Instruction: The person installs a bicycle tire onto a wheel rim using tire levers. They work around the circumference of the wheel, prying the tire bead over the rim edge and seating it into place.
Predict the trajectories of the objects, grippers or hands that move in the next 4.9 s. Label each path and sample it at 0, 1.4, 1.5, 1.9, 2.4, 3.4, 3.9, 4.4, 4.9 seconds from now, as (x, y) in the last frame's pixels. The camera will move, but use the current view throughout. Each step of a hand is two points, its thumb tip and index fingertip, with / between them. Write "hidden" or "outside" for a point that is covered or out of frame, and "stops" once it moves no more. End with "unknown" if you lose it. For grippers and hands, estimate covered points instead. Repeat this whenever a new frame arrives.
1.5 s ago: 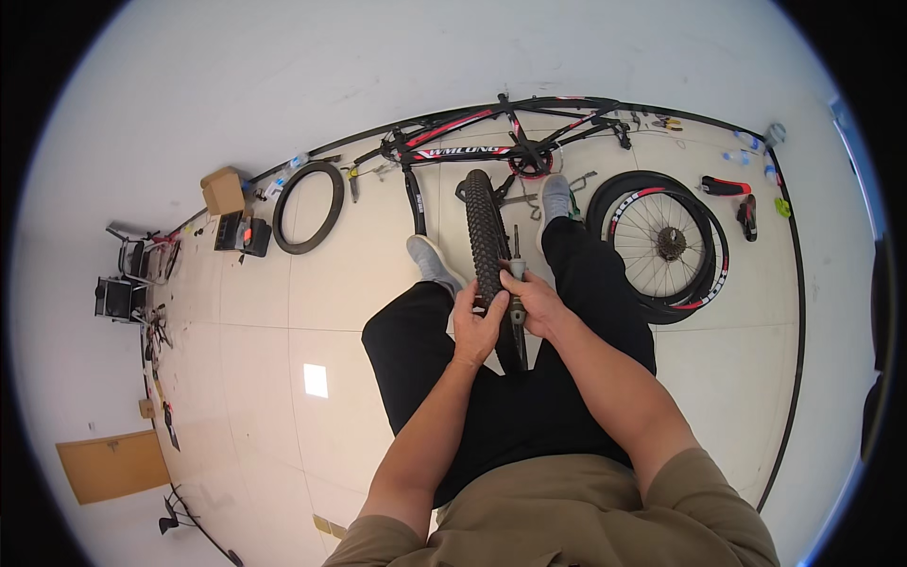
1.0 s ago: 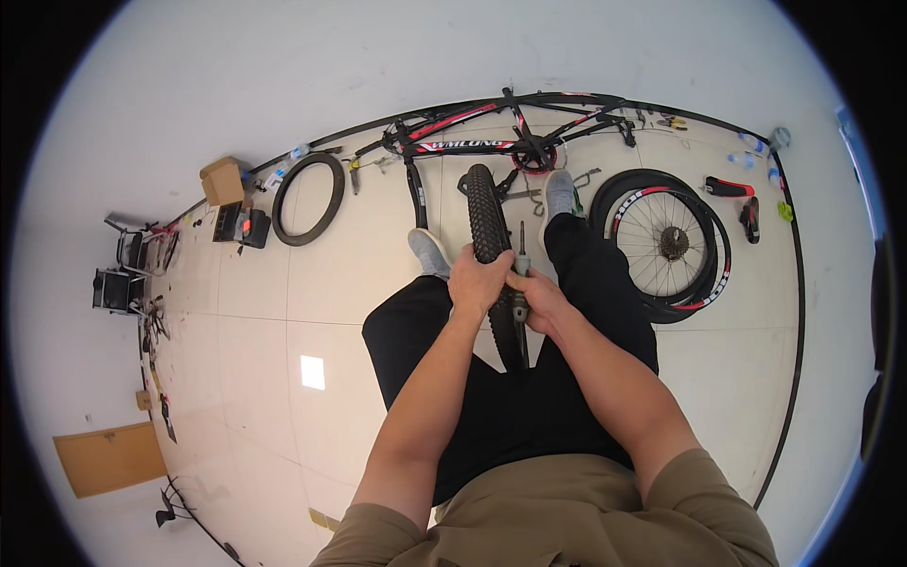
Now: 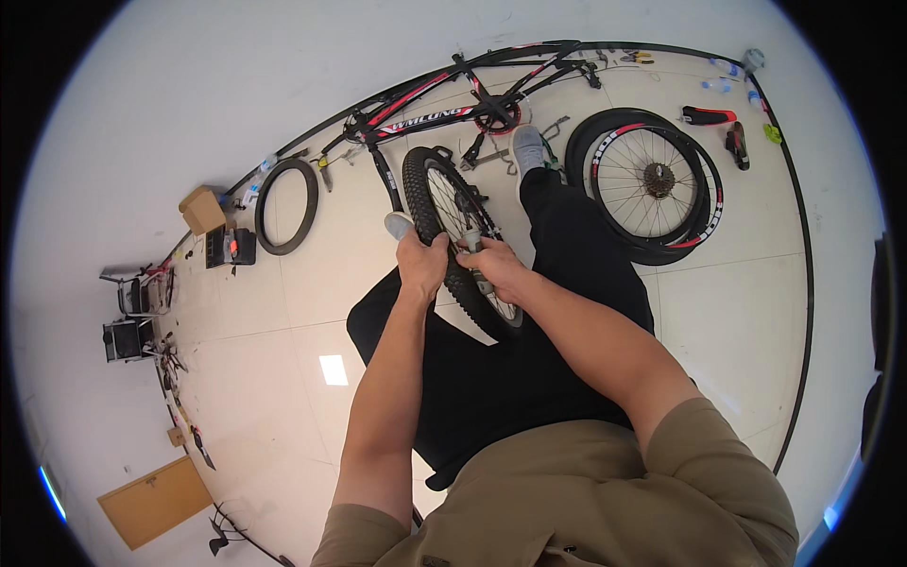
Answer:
grey-handled screwdriver: (475, 248) (465, 266) (463, 264) (470, 261) (478, 235) (488, 234) (490, 266) (491, 265) (498, 277)
left hand: (440, 235)/(432, 234) (428, 238)/(422, 242) (427, 239)/(421, 242) (433, 235)/(423, 225) (485, 279)/(473, 261) (461, 281)/(452, 264) (467, 272)/(456, 257) (475, 270)/(462, 249) (475, 267)/(468, 266)
right hand: (458, 256)/(456, 246) (465, 282)/(463, 276) (456, 281)/(459, 276) (450, 265)/(454, 265) (457, 236)/(454, 229) (474, 254)/(477, 244) (478, 280)/(481, 275) (479, 269)/(481, 271) (478, 285)/(482, 289)

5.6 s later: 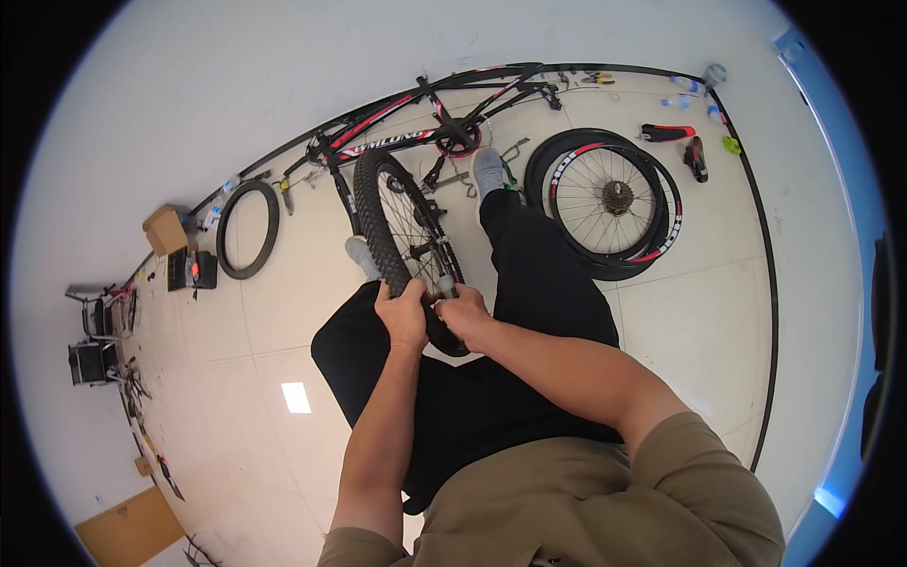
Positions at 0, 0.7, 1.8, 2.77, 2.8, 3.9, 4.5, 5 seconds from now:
bicycle wheel with knobby black tire: (411, 251) (417, 261) (437, 253) (432, 239) (432, 238) (432, 244) (434, 246) (436, 254)
grey-handled screwdriver: (448, 291) (448, 288) (460, 239) (451, 261) (451, 260) (456, 255) (458, 259) (447, 260)
left hand: (420, 278)/(414, 280) (429, 251)/(425, 257) (474, 321)/(460, 301) (443, 287)/(447, 281) (442, 287)/(447, 280) (452, 297)/(446, 282) (452, 299)/(439, 278) (444, 299)/(424, 270)
right hand: (440, 308)/(437, 299) (434, 305)/(439, 297) (431, 247)/(440, 251) (426, 277)/(438, 277) (426, 277)/(437, 277) (430, 262)/(441, 263) (431, 268)/(441, 272) (422, 260)/(427, 267)

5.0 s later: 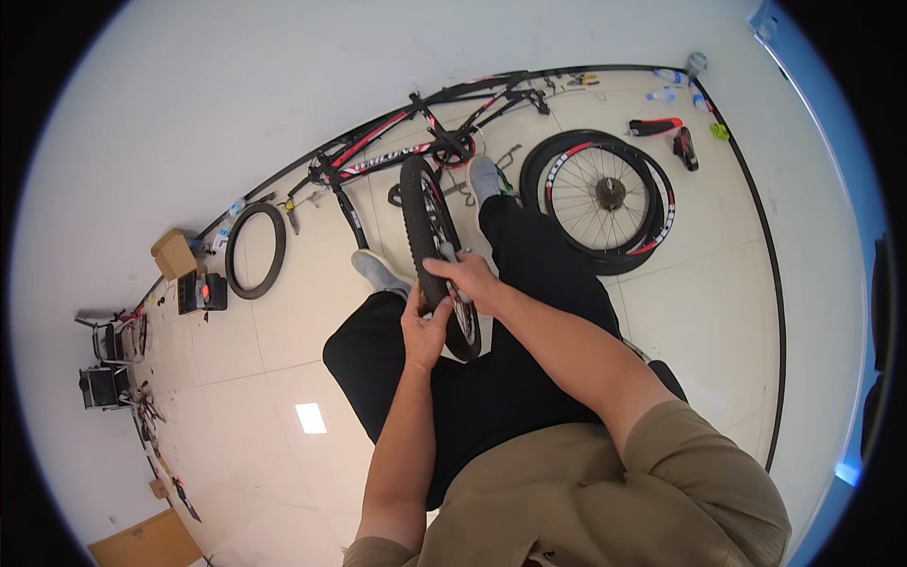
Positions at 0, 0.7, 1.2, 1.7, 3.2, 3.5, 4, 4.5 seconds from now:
bicycle wheel with knobby black tire: (441, 257) (429, 245) (433, 244) (442, 259) (418, 264) (423, 252) stops
grey-handled screwdriver: (451, 262) (456, 250) (447, 264) (460, 260) (442, 247) (438, 281) (432, 295) (427, 294)
left hand: (450, 299)/(430, 274) (428, 288)/(423, 278) (432, 285)/(430, 274) (453, 293)/(452, 287) (411, 297)/(403, 288) (407, 290)/(396, 279) (385, 285)/(384, 278) (385, 288)/(388, 281)
right hand: (428, 263)/(433, 271) (446, 260)/(449, 261) (419, 275)/(430, 275) (430, 243)/(433, 254) (430, 239)/(426, 249) (438, 283)/(438, 286) (430, 300)/(427, 299) (429, 304)/(417, 297)

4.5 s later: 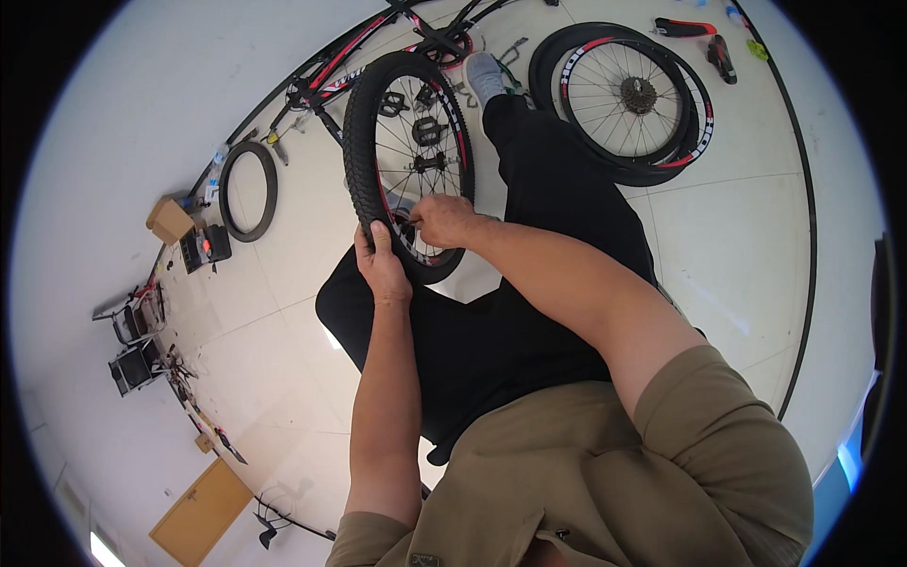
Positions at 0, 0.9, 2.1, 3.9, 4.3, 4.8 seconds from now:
grey-handled screwdriver: (425, 218) (458, 212) (460, 211) (426, 199) (426, 138) (440, 166)
left hand: (374, 222)/(377, 212) (379, 221)/(381, 212) (403, 234)/(389, 224) stops
right hand: (428, 230)/(415, 222) (421, 232)/(421, 230) (424, 228)/(418, 226) (426, 174)/(420, 172) (402, 165)/(396, 166) (415, 182)/(420, 192)

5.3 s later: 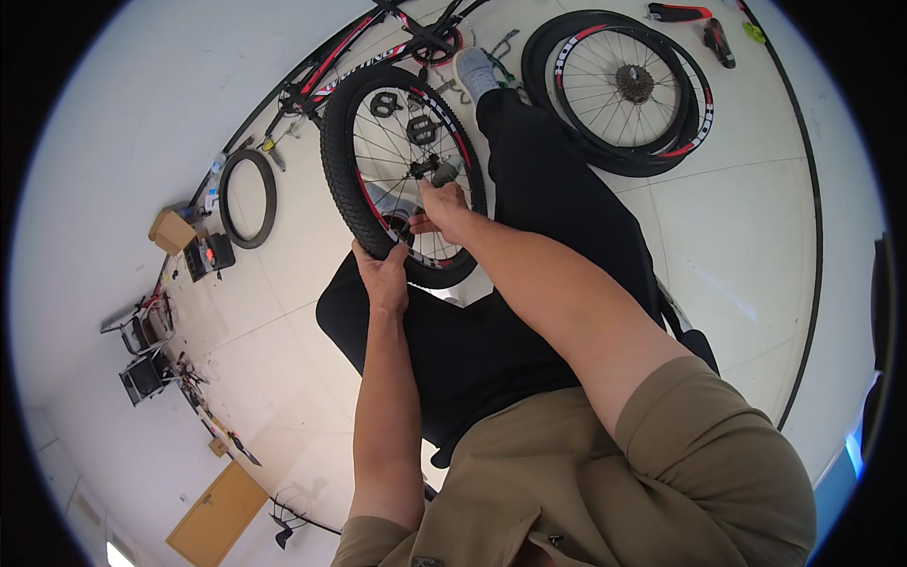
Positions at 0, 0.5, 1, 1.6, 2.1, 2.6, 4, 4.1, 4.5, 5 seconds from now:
bicycle wheel with knobby black tire: (405, 174) (406, 175) (405, 173) (413, 170) (416, 187) (418, 190) (409, 164) stops
grey-handled screwdriver: (438, 180) (439, 181) (434, 183) (427, 190) (422, 195) (428, 191) (425, 164) (428, 160) (429, 156) (436, 156)
left hand: (405, 243)/(381, 229) (405, 244)/(380, 230) (408, 247)/(380, 230) (409, 252)/(383, 239) (401, 259)/(389, 250) (403, 252)/(395, 238) (389, 188)/(357, 168) (394, 190)/(350, 169) (384, 185)/(359, 179) (389, 191)/(372, 188)
right hand: (422, 178)/(427, 193) (423, 178)/(426, 193) (416, 185)/(414, 199) (410, 194)/(407, 208) (410, 198)/(407, 214) (416, 192)/(414, 204) (417, 150)/(406, 165) (419, 148)/(407, 162) (421, 142)/(409, 156) (429, 142)/(421, 155)

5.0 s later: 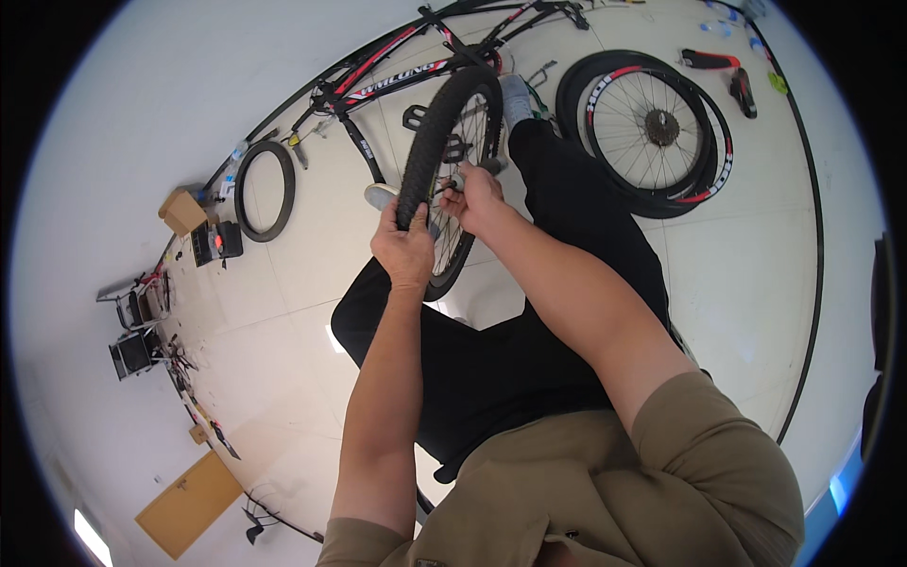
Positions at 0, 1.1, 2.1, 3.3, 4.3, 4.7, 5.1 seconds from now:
grey-handled screwdriver: (469, 176) (479, 189) (449, 173) (478, 189) (475, 197) (482, 183) (471, 185)
left hand: (423, 204)/(405, 198) (431, 201)/(415, 190) (437, 196)/(421, 183) (419, 203)/(399, 192) (417, 213)/(400, 203) (411, 212)/(407, 204) (421, 211)/(399, 206)
right hand: (464, 161)/(455, 172) (471, 188)/(471, 178) (427, 182)/(446, 168) (491, 183)/(485, 183) (478, 183)/(476, 187) (478, 166)/(477, 179) (483, 158)/(470, 175)

